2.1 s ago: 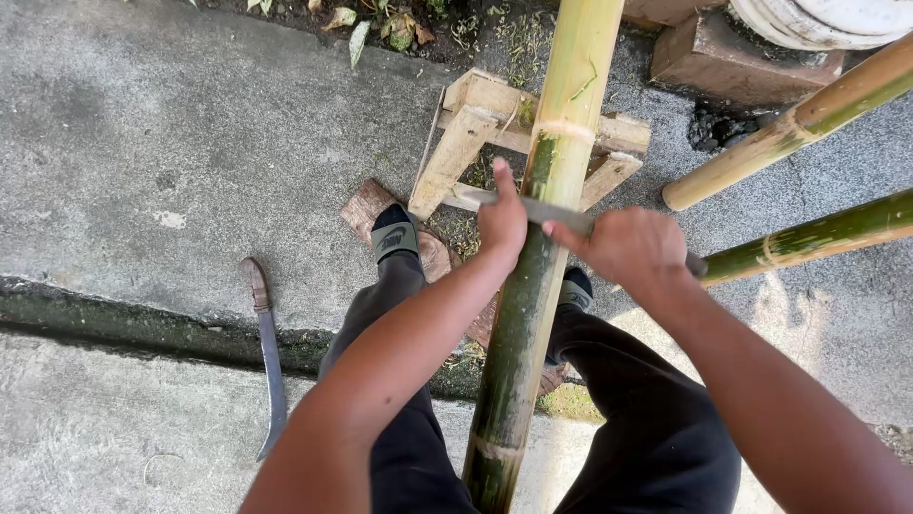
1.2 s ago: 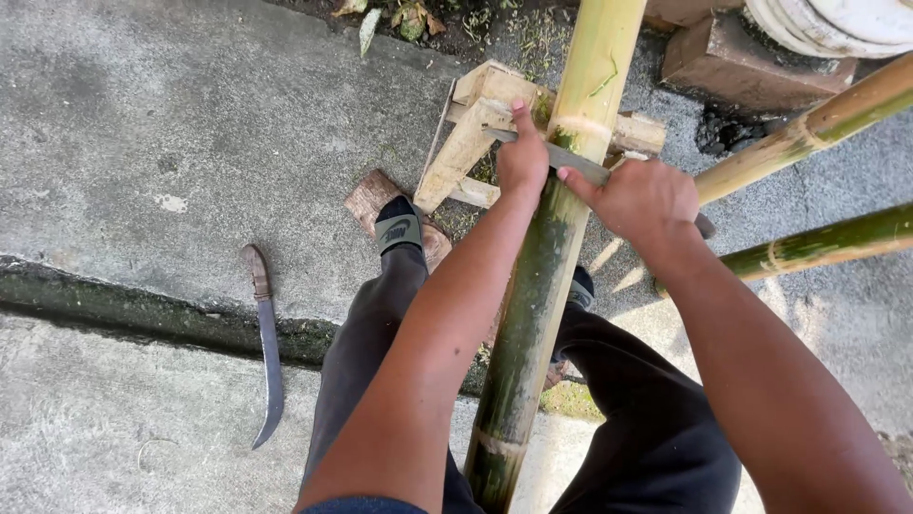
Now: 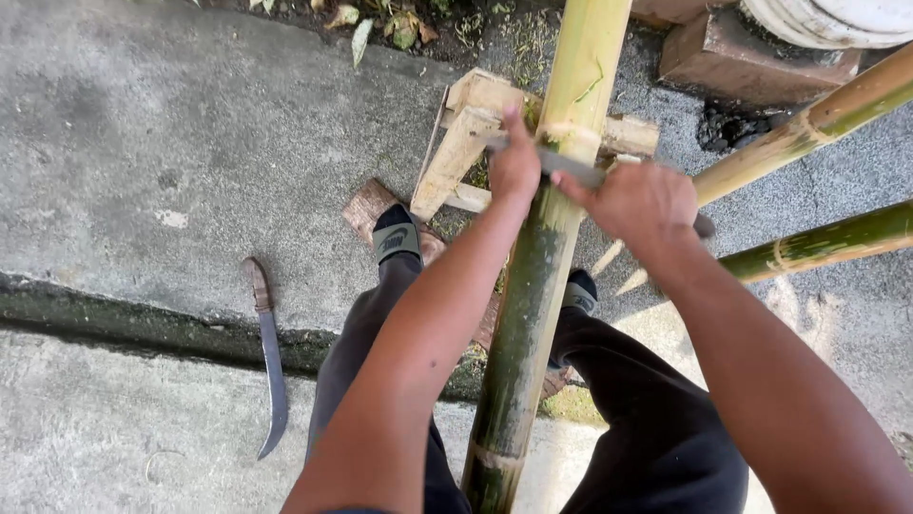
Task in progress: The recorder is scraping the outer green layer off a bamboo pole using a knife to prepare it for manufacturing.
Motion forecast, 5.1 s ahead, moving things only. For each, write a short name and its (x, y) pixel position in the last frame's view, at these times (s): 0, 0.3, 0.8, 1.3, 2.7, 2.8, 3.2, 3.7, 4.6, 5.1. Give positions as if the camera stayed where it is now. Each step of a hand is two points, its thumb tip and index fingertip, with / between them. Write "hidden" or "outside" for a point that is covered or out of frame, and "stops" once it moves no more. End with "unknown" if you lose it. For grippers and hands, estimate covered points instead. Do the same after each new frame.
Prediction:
straight knife with dark handle: (596, 180) (599, 196) (595, 206) (592, 204) (696, 236) (698, 237) (705, 244) (697, 246) (700, 238) (638, 223)
left hand: (508, 109)/(535, 144) (516, 122)/(540, 168) (534, 123)/(541, 178) (544, 120)/(534, 156) (613, 269)/(596, 242) (608, 304)/(558, 303) (575, 295)/(576, 304) (584, 181)/(581, 177) (618, 121)/(617, 103) (523, 107)/(514, 120)
right hand: (564, 185)/(626, 223) (566, 200)/(629, 245) (571, 211)/(623, 246) (572, 210)/(615, 238) (718, 232)/(663, 268) (720, 235)/(664, 267) (725, 241)/(669, 272) (718, 237)/(666, 268) (715, 231)/(669, 265) (658, 218)/(622, 267)

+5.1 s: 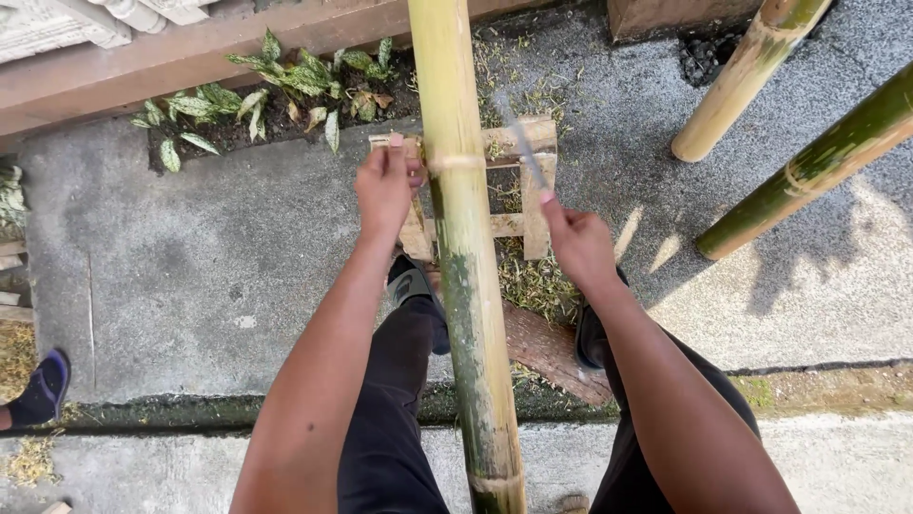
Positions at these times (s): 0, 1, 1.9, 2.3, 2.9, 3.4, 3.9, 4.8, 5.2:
straight knife with dark handle: (548, 197) (508, 218) (530, 195) (510, 250) (526, 251) (525, 244) (526, 234) (507, 191) (491, 179)
long partly scraped bamboo pole: (468, 271) (468, 271) (477, 274) (453, 286) stops
left hand: (398, 145)/(410, 154) (440, 191)/(446, 181) (481, 268)/(453, 246) (426, 254)/(461, 251) (433, 215)/(485, 233) (429, 210)/(478, 230) (431, 200)/(483, 221) (401, 173)/(466, 185) (391, 141)/(457, 162)
right hand: (557, 187)/(559, 242) (491, 222)/(535, 249) (525, 194)/(547, 245) (488, 256)/(547, 270) (473, 280)/(543, 279) (471, 274)/(545, 274) (469, 264)/(542, 265) (458, 220)/(531, 210) (461, 200)/(529, 204)

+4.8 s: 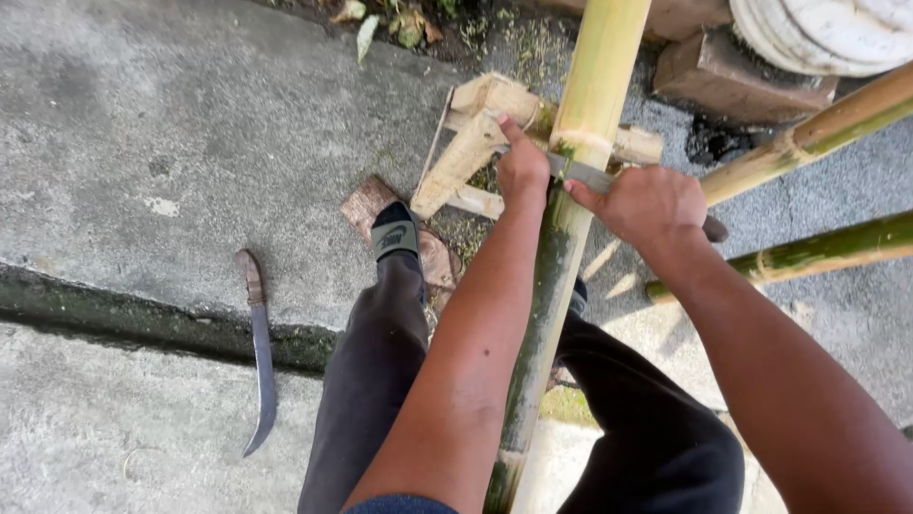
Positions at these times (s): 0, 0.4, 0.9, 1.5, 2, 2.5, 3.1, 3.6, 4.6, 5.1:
straight knife with dark handle: (609, 186) (592, 168) (586, 232) (597, 181) (598, 162) (601, 201) (585, 238) (594, 195) (583, 154) (588, 233)
left hand: (499, 117)/(535, 161) (513, 79)/(535, 135) (505, 163)/(522, 213) (505, 104)/(534, 160) (514, 85)/(538, 147) (513, 132)/(533, 181) (499, 178)/(517, 218) (504, 129)/(522, 181) (517, 67)/(545, 128) (498, 169)/(516, 211)
right hand: (566, 192)/(629, 212) (569, 174)/(619, 207) (553, 241)/(614, 263) (560, 189)/(627, 222) (564, 169)/(624, 195) (562, 208)/(626, 250) (548, 244)/(611, 261) (550, 198)/(621, 223) (554, 156)/(607, 200) (545, 239)/(608, 255)

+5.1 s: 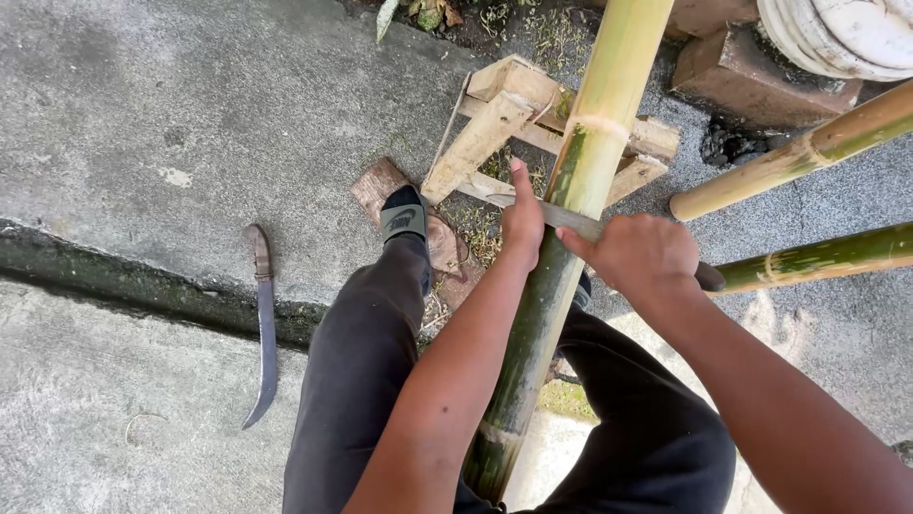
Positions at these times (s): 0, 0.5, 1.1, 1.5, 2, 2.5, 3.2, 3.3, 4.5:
straight knife with dark handle: (602, 233) (600, 219) (606, 196) (613, 167) (610, 188) (628, 238) (637, 211) (643, 197) (642, 169)
left hand: (515, 162)/(529, 206) (518, 148)/(529, 195) (519, 127)/(539, 173) (520, 91)/(541, 141) (537, 107)/(571, 172) (510, 150)/(527, 199) (524, 123)/(533, 175) (526, 109)/(546, 159) (541, 67)/(550, 120)
right hand: (559, 235)/(622, 256) (558, 221)/(618, 245) (560, 196)/(627, 223) (570, 166)/(640, 198) (588, 189)/(635, 235) (579, 237)/(645, 270) (591, 209)/(657, 248) (596, 197)/(658, 238) (598, 166)/(663, 213)

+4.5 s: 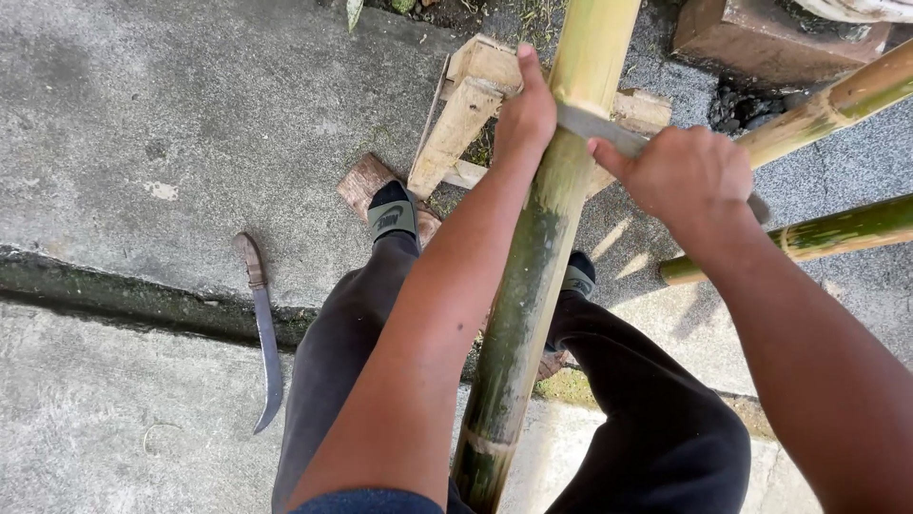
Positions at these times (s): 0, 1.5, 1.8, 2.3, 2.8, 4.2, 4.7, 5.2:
straight knife with dark handle: (646, 150) (677, 241) (661, 238) (653, 227) (665, 230) hidden (520, 220) (554, 215)
long partly scraped bamboo pole: (546, 237) (571, 263) (563, 257) (575, 249) (571, 256) (631, 324) stops
left hand: (525, 48)/(545, 102) (561, 226)/(528, 220) (585, 216)/(529, 199) (574, 189)/(531, 159) (579, 200)/(537, 178) (439, 127)/(531, 143) (522, 234)/(515, 245) (582, 220)/(544, 209)
right hand: (593, 153)/(670, 199) (646, 228)/(651, 260) (635, 228)/(639, 258) (627, 218)/(630, 249) (640, 220)/(642, 250) unknown

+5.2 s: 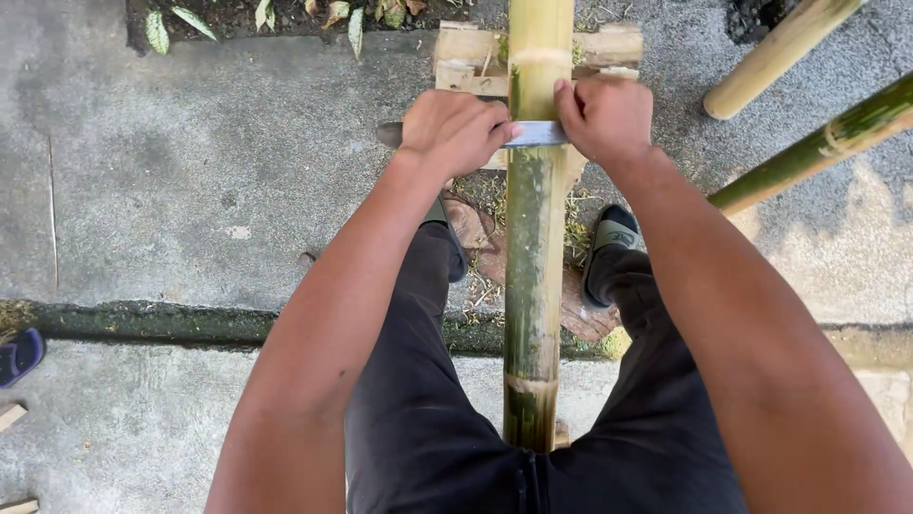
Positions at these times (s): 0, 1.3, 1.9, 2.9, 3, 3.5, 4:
straight knife with dark handle: (499, 134) (500, 126) (505, 132) (534, 121) (539, 124) (500, 139) (497, 137)
left hand: (518, 127)/(488, 131) (532, 94)/(506, 141) (528, 97)/(507, 141) (549, 78)/(526, 124) (556, 83)/(533, 126) (531, 99)/(507, 144) (526, 106)/(499, 144)
right hand: (558, 82)/(581, 113) (618, 73)/(616, 90) (548, 132)/(571, 105) (624, 134)/(622, 99) (619, 132)/(603, 114) (676, 109)/(709, 96) (551, 100)/(561, 125)

